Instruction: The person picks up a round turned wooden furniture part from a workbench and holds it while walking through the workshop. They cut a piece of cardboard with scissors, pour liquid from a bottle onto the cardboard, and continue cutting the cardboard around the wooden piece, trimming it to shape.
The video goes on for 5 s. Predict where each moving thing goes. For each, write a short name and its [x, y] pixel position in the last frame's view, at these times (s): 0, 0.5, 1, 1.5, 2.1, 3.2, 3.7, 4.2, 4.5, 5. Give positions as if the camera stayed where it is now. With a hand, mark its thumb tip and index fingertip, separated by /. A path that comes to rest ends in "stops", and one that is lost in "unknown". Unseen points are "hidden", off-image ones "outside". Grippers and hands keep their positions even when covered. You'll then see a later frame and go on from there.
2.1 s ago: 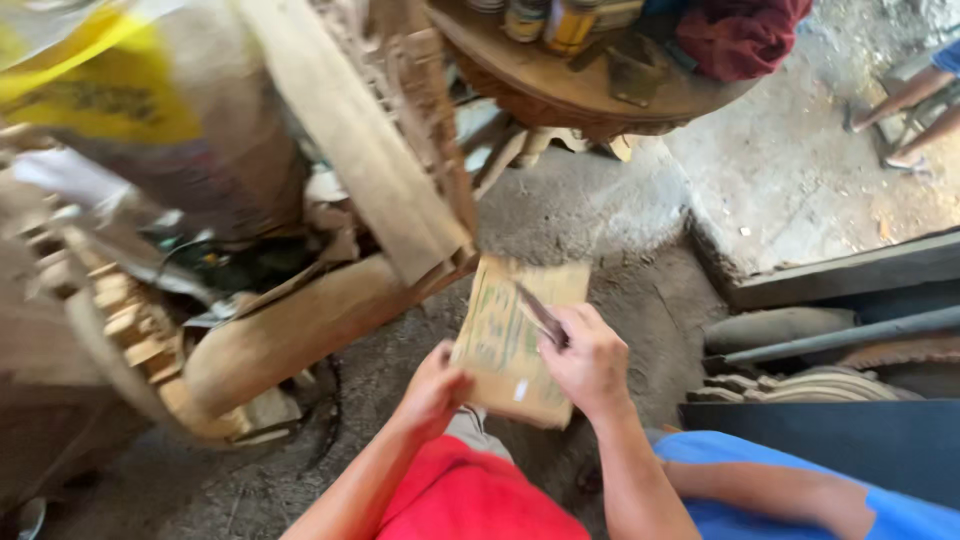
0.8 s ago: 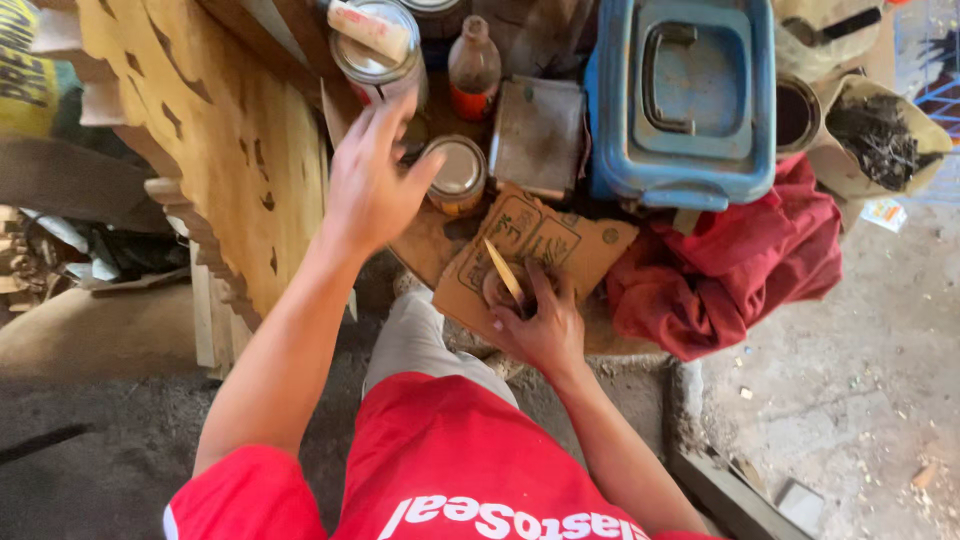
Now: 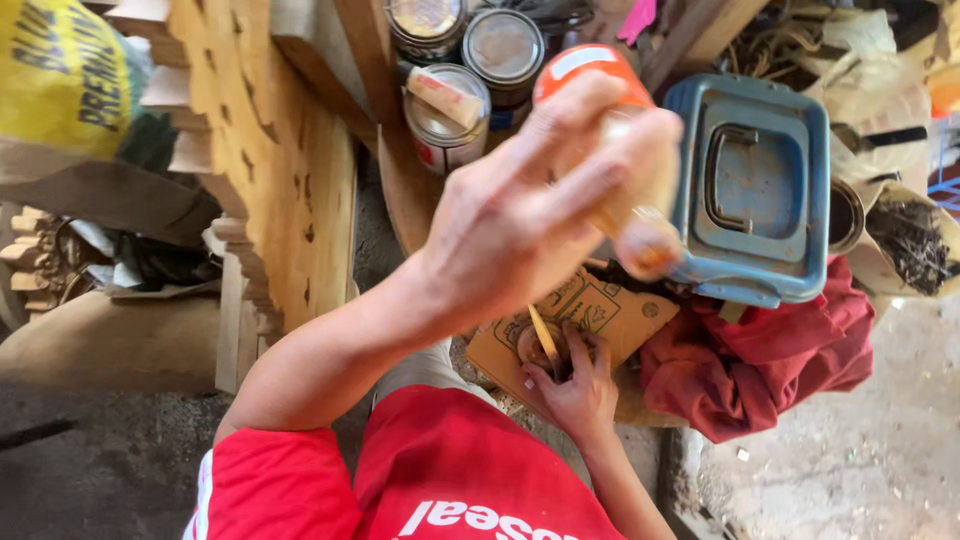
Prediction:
red-handled scissors: [549, 345] [544, 347] [539, 350] [534, 352] [797, 482] [943, 320] outside outside outside outside
dusty glass bottle with orange label: [607, 150] [739, 177] [762, 198] [531, 147] [534, 156] stops
orange-labelled glass bottle of amber liquid: [945, 90] [945, 90] [945, 90] [945, 90] [945, 90] [945, 90] outside outside outside [733, 528]
small brown bottle stopper: hidden hidden hidden hidden hidden hidden hidden hidden [834, 532] [746, 511]
left hand: [597, 199]/[649, 149] [655, 245]/[760, 210] [654, 243]/[754, 195] [541, 172]/[529, 110] [510, 197]/[490, 144] unknown
right hand: [526, 369]/[568, 323] [529, 363]/[566, 331] [535, 357]/[551, 333] [515, 379]/[558, 332] [777, 457]/[778, 425] outside/[951, 113] outside outside [795, 537]/[816, 506] [758, 526]/[759, 499]

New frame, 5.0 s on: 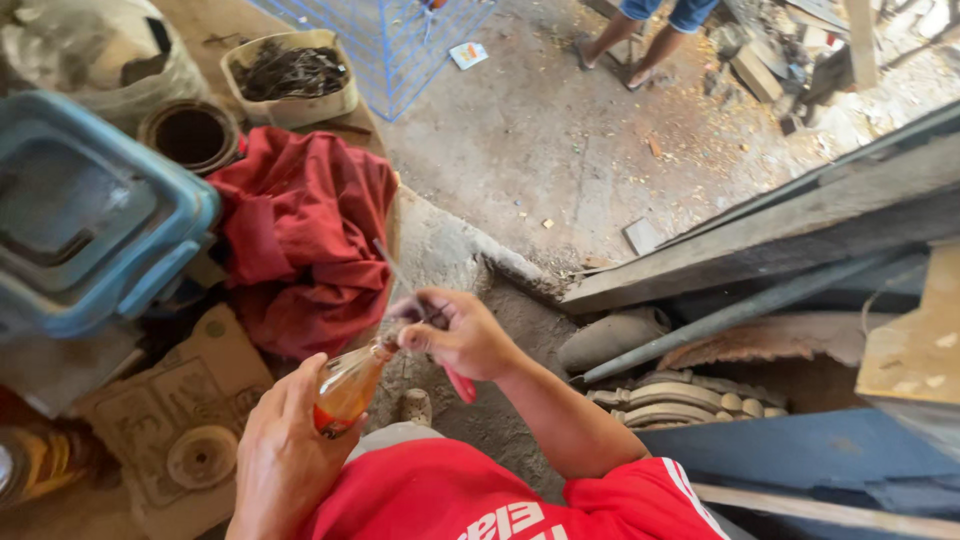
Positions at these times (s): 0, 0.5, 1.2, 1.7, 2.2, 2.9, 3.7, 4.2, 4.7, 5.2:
red-handled scissors: [432, 322] [443, 290] [557, 220] [501, 262] [495, 281] [463, 286] [278, 506] outside outside outside
orange-labelled glass bottle of amber liquid: [348, 387] [356, 373] outside outside outside outside outside outside outside outside
small brown bottle stopper: [394, 341] [389, 340] [514, 179] [439, 268] [432, 295] [395, 321] outside outside outside outside
left hand: [357, 419]/[318, 357] [339, 429]/[299, 372] outside/[40, 520] outside outside outside outside outside outside outside
right hand: [404, 339]/[397, 321] [419, 304]/[413, 294] [520, 179]/[512, 206] [483, 242]/[483, 249] [471, 263]/[472, 264] [439, 281]/[440, 275] [259, 535]/[252, 509] outside outside outside

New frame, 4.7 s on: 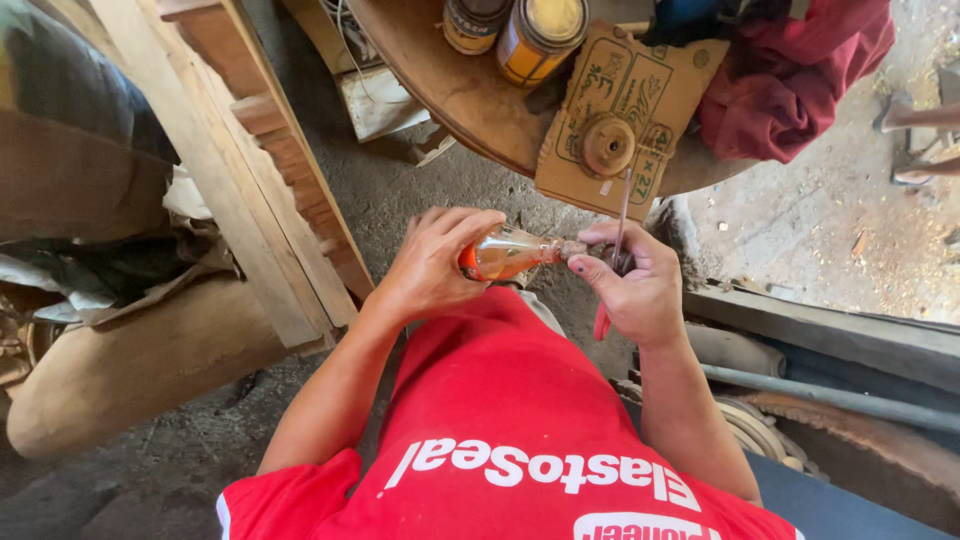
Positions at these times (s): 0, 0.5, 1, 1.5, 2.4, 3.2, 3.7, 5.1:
printed cardboard piece: [627, 123] [627, 123] [627, 123] [627, 123] [641, 127] [582, 209] [510, 314] outside
round turned wooden piece: [607, 145] [607, 145] [607, 145] [607, 145] [604, 159] [571, 255] [533, 346] hidden
red-handled scissors: [617, 258] [591, 252] [652, 49] [588, 37] [653, 174] [612, 219] [546, 284] outside
orange-labelled glass bottle of amber liquid: [507, 255] [486, 262] [440, 262] [439, 290] [519, 214] [543, 315] [519, 393] outside
small brown bottle stopper: [574, 251] [548, 255] [604, 38] [553, 11] [563, 1] [563, 1] [563, 1] hidden
left hand: [482, 281]/[499, 217] [471, 293]/[482, 226] [440, 304]/[434, 232] [440, 330]/[434, 259] [530, 249]/[527, 189] [565, 357]/[543, 289] [556, 422]/[503, 361] outside
right hand: [577, 261]/[588, 242] [559, 257]/[563, 236] [608, 56]/[620, 31] [560, 30]/outside [610, 169]/[678, 155] [584, 254]/[622, 191] [542, 339]/[525, 235] outside/[157, 528]

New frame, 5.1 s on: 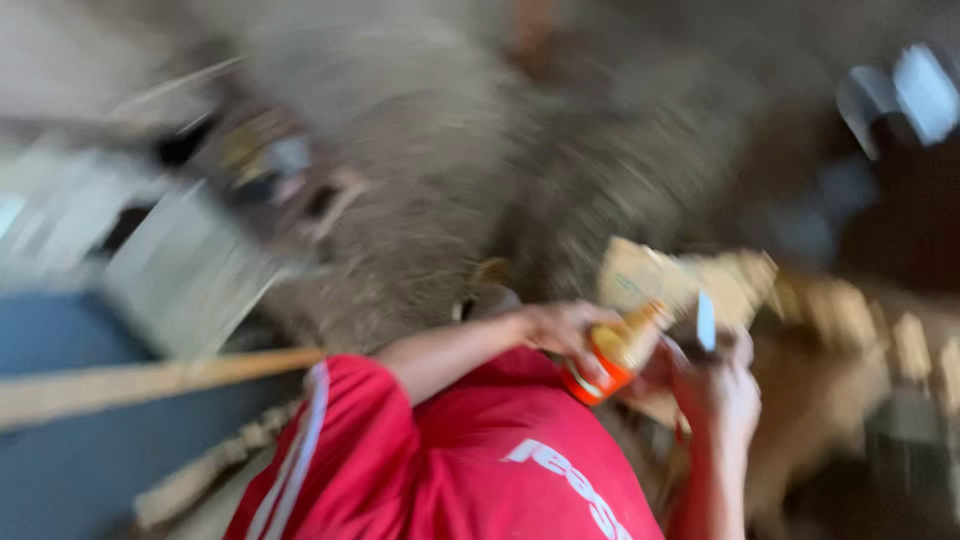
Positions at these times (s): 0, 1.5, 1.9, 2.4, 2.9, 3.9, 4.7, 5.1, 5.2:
printed cardboard piece: [682, 293] outside outside outside outside outside outside outside outside
red-handled scissors: [705, 333] hidden outside outside outside outside outside outside outside
orange-labelled glass bottle of amber liquid: [615, 355] outside outside outside outside outside outside outside outside
left hand: [596, 379]/[630, 343] outside outside outside outside outside outside outside outside
right hand: [659, 342]/[714, 338] outside/[690, 11] outside outside outside outside outside outside outside

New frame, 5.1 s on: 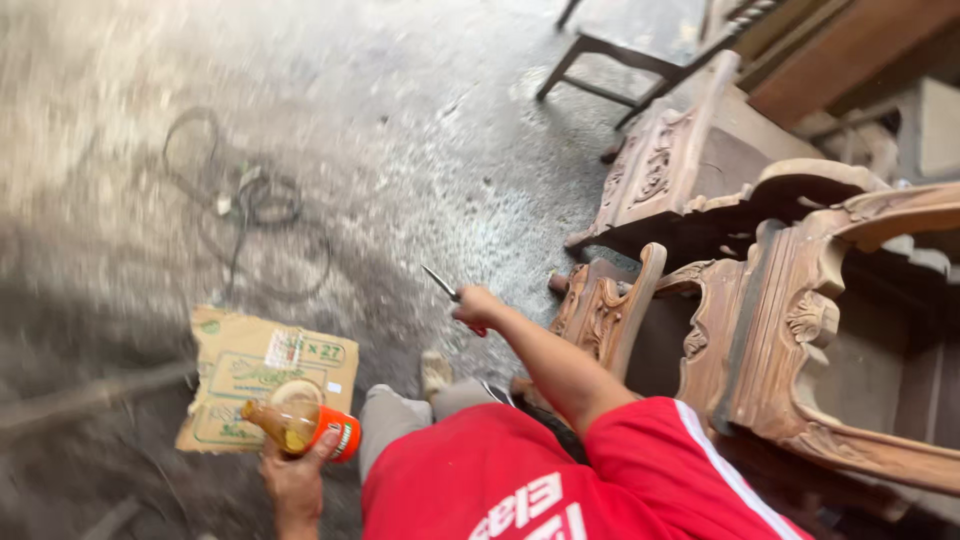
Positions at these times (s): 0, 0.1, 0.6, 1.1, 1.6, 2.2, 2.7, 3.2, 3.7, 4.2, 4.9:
printed cardboard piece: [270, 380] [274, 321] [392, 47] outside outside [614, 27] [613, 27] [613, 27] [614, 33] outside outside
round turned wooden piece: [297, 401] [295, 344] [388, 78] outside outside [606, 17] [603, 20] [595, 17] [606, 53] [648, 60] [675, 14]
red-handled scissors: [454, 297] [481, 274] [546, 305] [642, 138] [633, 143] [618, 106] [636, 51] [606, 3] [627, 45] [668, 54] outside
orange-labelled glass bottle of amber liquid: [303, 429] [298, 365] [384, 66] outside outside outside outside outside stops
left hand: [335, 426]/[304, 402] [329, 379]/[302, 350] [384, 116]/[384, 83] [568, 18]/[569, 3] outside [599, 23]/[603, 18] outside outside [612, 20]/[607, 16] outside outside
right hand: [450, 314]/[447, 297] [472, 288]/[474, 281] [529, 298]/[528, 299] [624, 130]/[633, 133] [620, 131]/[625, 142] [606, 98]/[612, 110] [616, 42]/[628, 53] [590, 13]/outside [609, 36]/[623, 46] [657, 45]/[658, 52] outside

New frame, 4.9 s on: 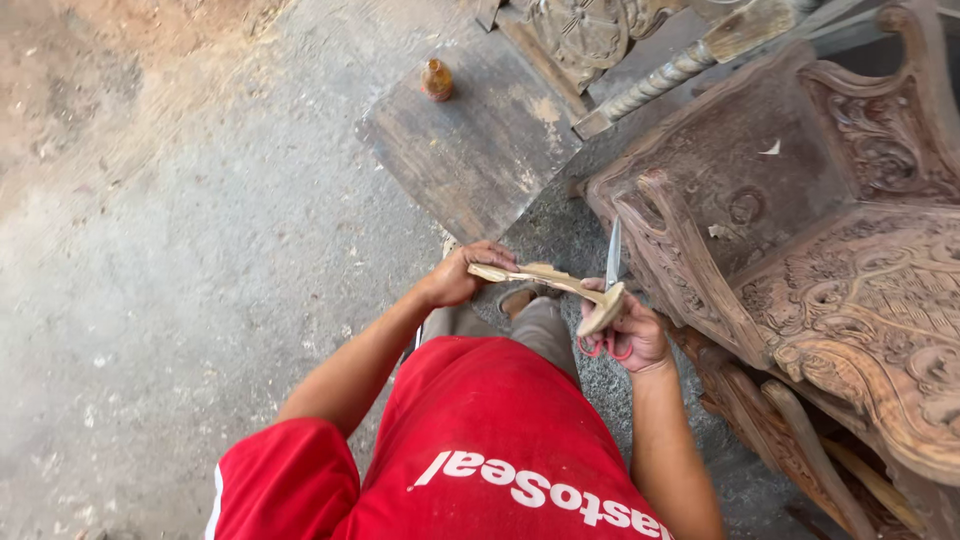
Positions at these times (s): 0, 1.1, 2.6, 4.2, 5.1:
printed cardboard piece: [533, 276] [487, 326] [522, 184] stops
round turned wooden piece: [602, 310] [534, 354] [483, 225] [467, 297] [463, 289]
red-handled scissors: [610, 293] [553, 350] [507, 209] [496, 295] [492, 286]
orange-labelled glass bottle of amber liquid: [437, 79] [491, 86] [470, 84] hidden [592, 126]
left hand: [498, 282]/[518, 271] [475, 108]/[496, 83] [443, 116]/[444, 76] unknown
right hand: [618, 316]/[583, 283] [541, 354]/[539, 346] [484, 224]/[506, 192] [469, 299]/[487, 289] [467, 291]/[485, 283]

